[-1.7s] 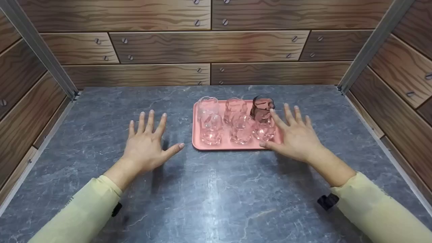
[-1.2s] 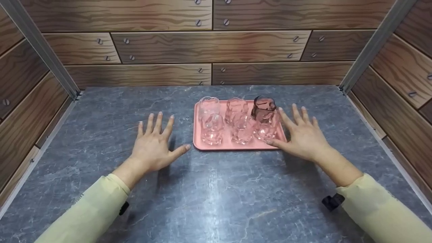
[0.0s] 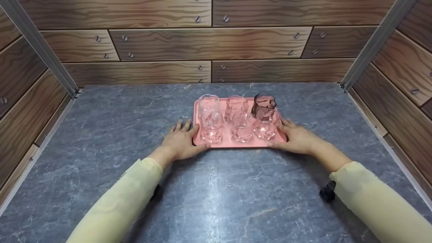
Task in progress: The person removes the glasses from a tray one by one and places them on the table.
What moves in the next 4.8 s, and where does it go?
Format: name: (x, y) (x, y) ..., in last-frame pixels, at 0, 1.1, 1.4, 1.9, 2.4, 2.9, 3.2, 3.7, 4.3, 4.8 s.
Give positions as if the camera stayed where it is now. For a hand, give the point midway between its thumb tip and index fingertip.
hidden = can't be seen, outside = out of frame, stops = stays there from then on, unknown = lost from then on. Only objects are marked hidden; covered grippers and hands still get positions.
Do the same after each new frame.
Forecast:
pink plastic tray: (239, 123) (237, 130) (237, 134) (237, 142) (236, 148) stops
pale pink faceted glass: (212, 128) (210, 135) (208, 139) (207, 148) (206, 155) (205, 158) stops
clear faceted glass: (209, 108) (207, 114) (205, 118) (204, 126) (202, 132) stops
pale pink faceted glass: (236, 108) (235, 115) (235, 119) (234, 126) (234, 132) stops
pale pink faceted glass: (242, 127) (241, 134) (241, 139) (240, 148) (240, 154) (239, 158) stops
dark smoky faceted glass: (264, 107) (263, 114) (263, 118) (263, 125) (263, 130) stops
pale pink faceted glass: (265, 125) (266, 132) (266, 136) (266, 145) (267, 151) stops
right hand: (278, 135) (277, 142) (277, 147) (278, 155) (278, 162) stops

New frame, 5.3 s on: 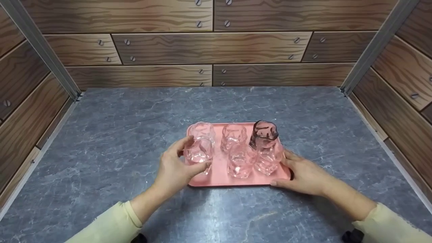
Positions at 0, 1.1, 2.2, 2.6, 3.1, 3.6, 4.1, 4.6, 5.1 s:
pale pink faceted glass: (198, 157) (165, 107) (173, 113) stops
left hand: (209, 152) (174, 104) (182, 110) (182, 111) (182, 111) (175, 106) (186, 122) (207, 132) (212, 134)

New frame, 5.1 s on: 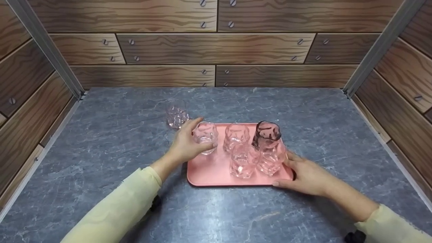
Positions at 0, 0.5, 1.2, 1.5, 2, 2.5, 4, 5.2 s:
clear faceted glass: (205, 138) (205, 138) (205, 138) (204, 138) (198, 130) (173, 114) (146, 115) (149, 116)
left hand: (215, 134) (216, 135) (216, 134) (215, 133) (208, 125) (184, 109) (155, 110) (171, 96)

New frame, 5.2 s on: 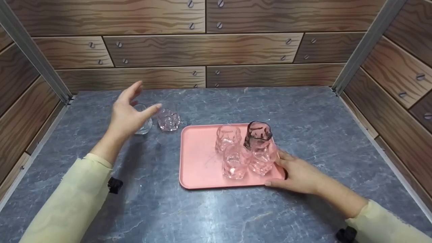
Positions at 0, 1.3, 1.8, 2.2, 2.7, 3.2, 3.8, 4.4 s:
pale pink faceted glass: (228, 139) (228, 139) (229, 139) (229, 138) (223, 136) (211, 127) (189, 127) (167, 133)
left hand: (160, 99) (232, 133) (235, 136) (235, 136) (229, 131) (216, 123) (195, 124) (173, 131)

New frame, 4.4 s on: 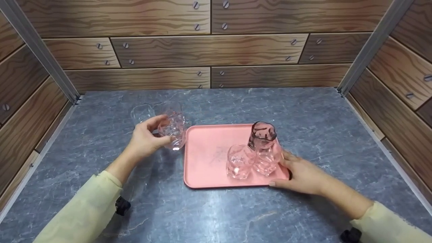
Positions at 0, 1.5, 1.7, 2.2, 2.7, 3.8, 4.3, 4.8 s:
pale pink faceted glass: (240, 162) (240, 162) (240, 162) (240, 162) (240, 162) (240, 162) (240, 162) (237, 153)
left hand: (178, 131) (177, 135) (176, 134) (190, 131) (233, 148) (249, 159) (250, 159) (246, 151)

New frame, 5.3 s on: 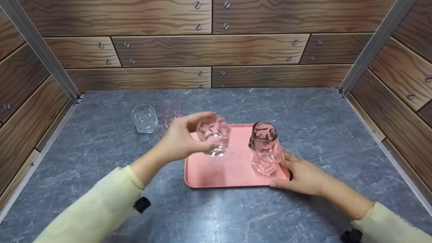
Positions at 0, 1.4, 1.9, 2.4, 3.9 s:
pale pink faceted glass: (214, 135) (134, 131) (138, 139) (139, 142) (141, 144)
left hand: (223, 134) (145, 127) (148, 134) (149, 136) (167, 118)

